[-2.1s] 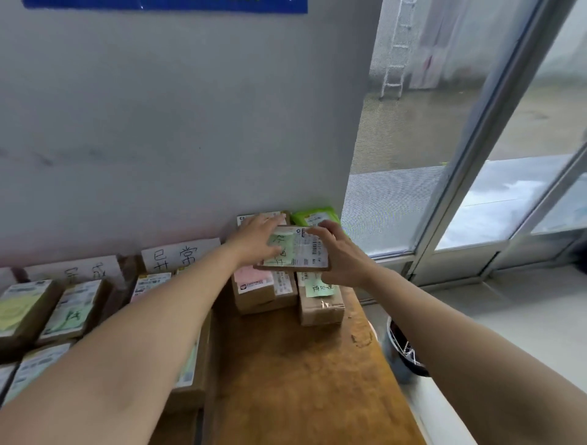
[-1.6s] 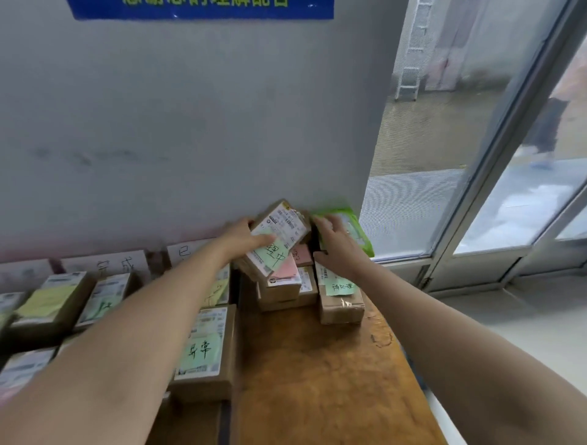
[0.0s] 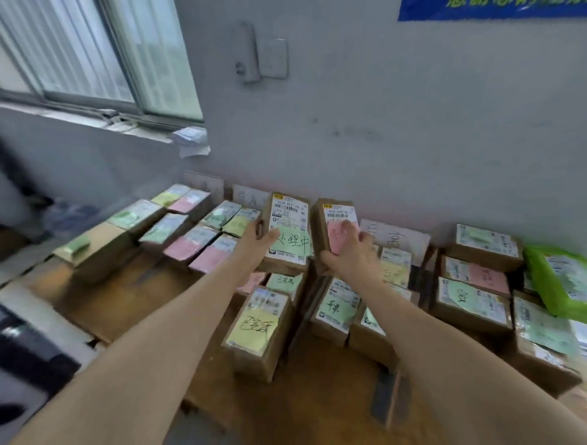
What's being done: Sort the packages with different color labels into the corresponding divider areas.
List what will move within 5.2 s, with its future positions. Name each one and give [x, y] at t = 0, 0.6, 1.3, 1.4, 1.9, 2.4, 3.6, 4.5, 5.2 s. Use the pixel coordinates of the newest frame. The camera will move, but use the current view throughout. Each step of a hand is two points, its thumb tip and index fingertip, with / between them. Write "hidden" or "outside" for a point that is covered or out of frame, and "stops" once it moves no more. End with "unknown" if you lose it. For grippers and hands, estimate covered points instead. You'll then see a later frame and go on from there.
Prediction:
cardboard box with green 处理中 note: [288, 231] [64, 232] [70, 255] [81, 257] [110, 267] [99, 267] hidden hidden hidden
cardboard box with pink 待处理 note: [336, 231] [137, 246] [127, 273] [127, 274] [127, 277] [126, 279] hidden hidden hidden
left hand: [281, 226]/[266, 220] [59, 225]/[63, 224] [71, 248]/[73, 253] [79, 250]/[90, 251] [109, 268]/[120, 256] [107, 260]/[123, 249] [360, 305]/[374, 298] [516, 301]/[521, 292] [504, 299]/[505, 290]
right hand: [321, 255]/[342, 222] [133, 254]/[164, 234] [120, 270]/[150, 263] [119, 274]/[150, 267] [120, 281]/[143, 273] [125, 283]/[148, 272] [404, 357]/[418, 345] outside [562, 298]/[586, 284]

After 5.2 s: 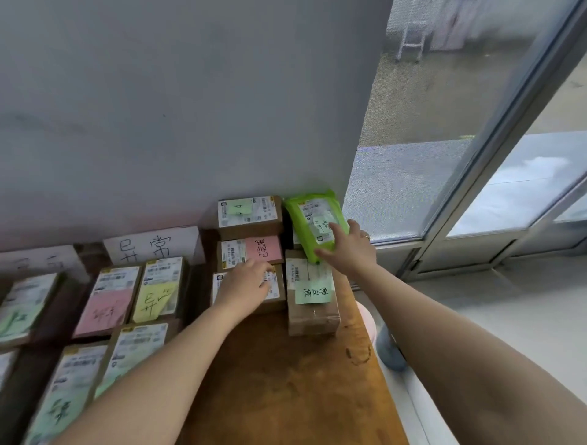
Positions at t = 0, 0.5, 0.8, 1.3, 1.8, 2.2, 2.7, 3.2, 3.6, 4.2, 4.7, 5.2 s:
cardboard box with green 已完成 note: [251, 287] [251, 287] [251, 287] [251, 289] [255, 300] [244, 288] [129, 354] outside outside outside outside outside
bright green plastic pouch: [316, 223] [315, 221] [312, 221] [315, 221] [329, 239] [323, 256] [252, 296] [64, 416] outside outside outside outside
left hand: [269, 277]/[272, 263] [247, 284]/[250, 263] [247, 286]/[249, 266] [230, 280]/[236, 254] [254, 323]/[246, 271] [258, 310]/[226, 257] [160, 385]/[74, 326] outside outside outside outside outside
right hand: [315, 249]/[331, 224] [296, 247]/[315, 218] [298, 246]/[315, 210] [308, 247]/[321, 209] [318, 267]/[337, 226] [307, 288]/[331, 244] [230, 363]/[261, 284] outside/[64, 402] outside outside outside outside

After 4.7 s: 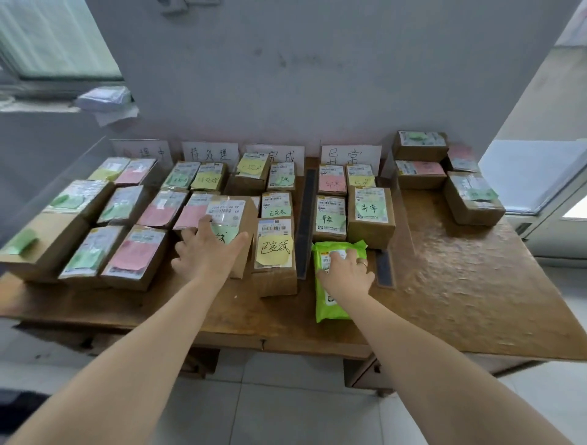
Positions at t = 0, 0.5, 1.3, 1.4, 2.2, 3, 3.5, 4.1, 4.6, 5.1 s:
cardboard box with green 已完成 note: [227, 231] [227, 268] [231, 259] stops
larger taped box with green 待处理 note: [474, 197] [474, 197] [474, 197] [474, 197] [474, 197] [474, 197] [473, 194] [464, 200] [469, 210] [481, 219]
cardboard box with pink 已完成 note: [420, 172] [420, 172] [420, 172] [420, 172] [420, 172] [420, 172] [420, 172] [421, 167] [433, 181] [448, 208]
left hand: [244, 231]/[206, 218] [243, 267]/[213, 257] [226, 290]/[236, 253] [226, 289]/[236, 254] [292, 212]/[300, 198] [478, 185]/[479, 173] [458, 179]/[459, 168] [430, 184]/[431, 163] [434, 193]/[439, 178] [441, 215]/[446, 216]
right hand: [318, 268]/[332, 258] [295, 246]/[300, 232] [266, 261]/[272, 237] [264, 261]/[270, 237] [339, 224]/[337, 208] [530, 192]/[526, 183] [482, 194]/[483, 185] [452, 193]/[467, 174] [457, 205]/[472, 184] [478, 220]/[482, 193]

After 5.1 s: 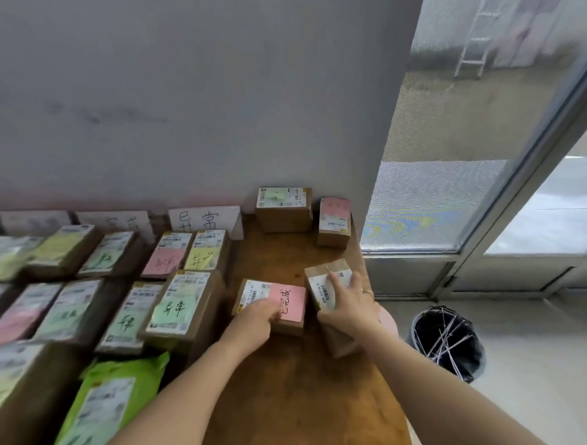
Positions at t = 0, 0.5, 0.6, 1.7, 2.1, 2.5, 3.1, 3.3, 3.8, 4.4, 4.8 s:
larger taped box with green 待处理 note: [335, 303] [339, 309] [340, 309] [328, 275] [273, 287] [238, 293] outside outside outside outside outside
cardboard box with pink 已完成 note: [271, 305] [269, 308] [265, 318] [312, 341] [312, 341] [301, 324] [60, 275] outside outside outside outside
left hand: [269, 312]/[283, 308] [297, 297]/[300, 289] [300, 305]/[301, 312] [309, 271]/[299, 268] [268, 288]/[254, 270] [234, 295]/[218, 271] outside outside outside outside outside
right hand: [316, 314]/[331, 272] [354, 284]/[346, 281] [358, 287]/[347, 283] [312, 283]/[331, 250] [310, 276]/[311, 260] [282, 336]/[294, 295] [77, 285]/[105, 228] outside outside outside outside/[9, 278]

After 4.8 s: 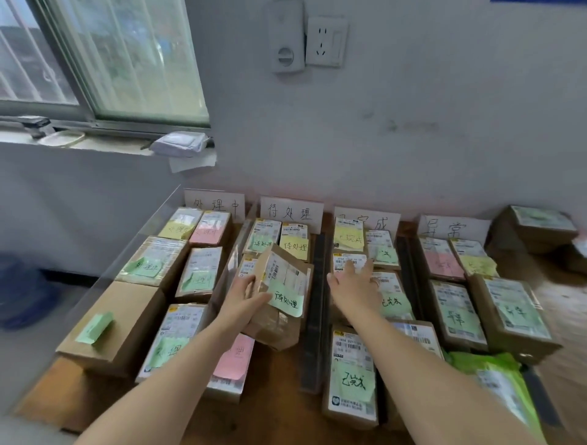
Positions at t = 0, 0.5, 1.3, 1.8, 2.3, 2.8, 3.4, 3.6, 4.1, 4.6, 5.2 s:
larger taped box with green 待处理 note: [278, 295] [282, 326] [291, 377] [285, 382] [285, 370] [302, 384] hidden hidden hidden hidden hidden
small cardboard box with curled green note: [541, 222] [541, 222] [541, 222] [541, 222] [541, 222] [541, 222] [541, 222] [541, 222] [541, 222] [541, 222] [526, 230]
left hand: [273, 293]/[259, 275] [270, 322]/[264, 306] [278, 377]/[275, 341] [298, 385]/[286, 331] [298, 370]/[299, 341] [378, 307]/[381, 295] outside outside outside [557, 227]/[547, 207] [535, 229]/[533, 215]
right hand: [330, 274]/[348, 261] [345, 291]/[355, 277] [335, 311]/[347, 290] [335, 314]/[346, 288] [344, 319]/[344, 290] [421, 306]/[418, 286] outside outside outside [584, 233]/[573, 215] [576, 246]/[577, 237]

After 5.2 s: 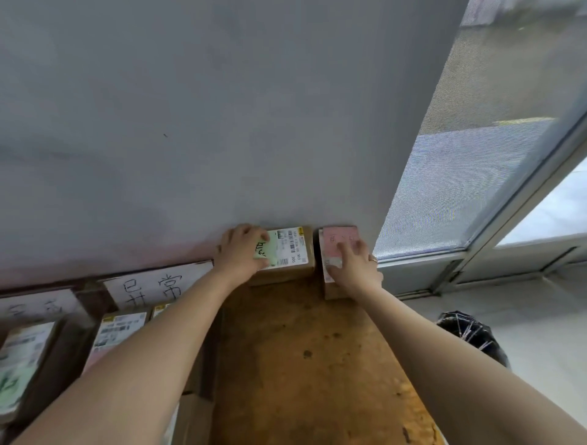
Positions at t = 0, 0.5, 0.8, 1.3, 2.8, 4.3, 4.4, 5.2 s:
small cardboard box with curled green note: [278, 251] [293, 274] [296, 306] [310, 320] [283, 410] [277, 440] [277, 440] [274, 425]
small cardboard box with faintly written pink note: [339, 257] [345, 263] [348, 282] [366, 303] [358, 363] [333, 316] [329, 317] [345, 386]
left hand: [268, 260]/[268, 237] [276, 260]/[275, 252] [287, 306]/[288, 301] [295, 329]/[294, 303] [308, 429]/[277, 364] [313, 361]/[305, 334] [307, 363]/[301, 337] [288, 433]/[275, 396]
right hand: [330, 265]/[340, 245] [328, 297]/[339, 254] [340, 319]/[345, 268] [359, 345]/[364, 288] [359, 430]/[387, 364] [350, 342]/[344, 335] [328, 359]/[342, 328] [352, 417]/[364, 390]

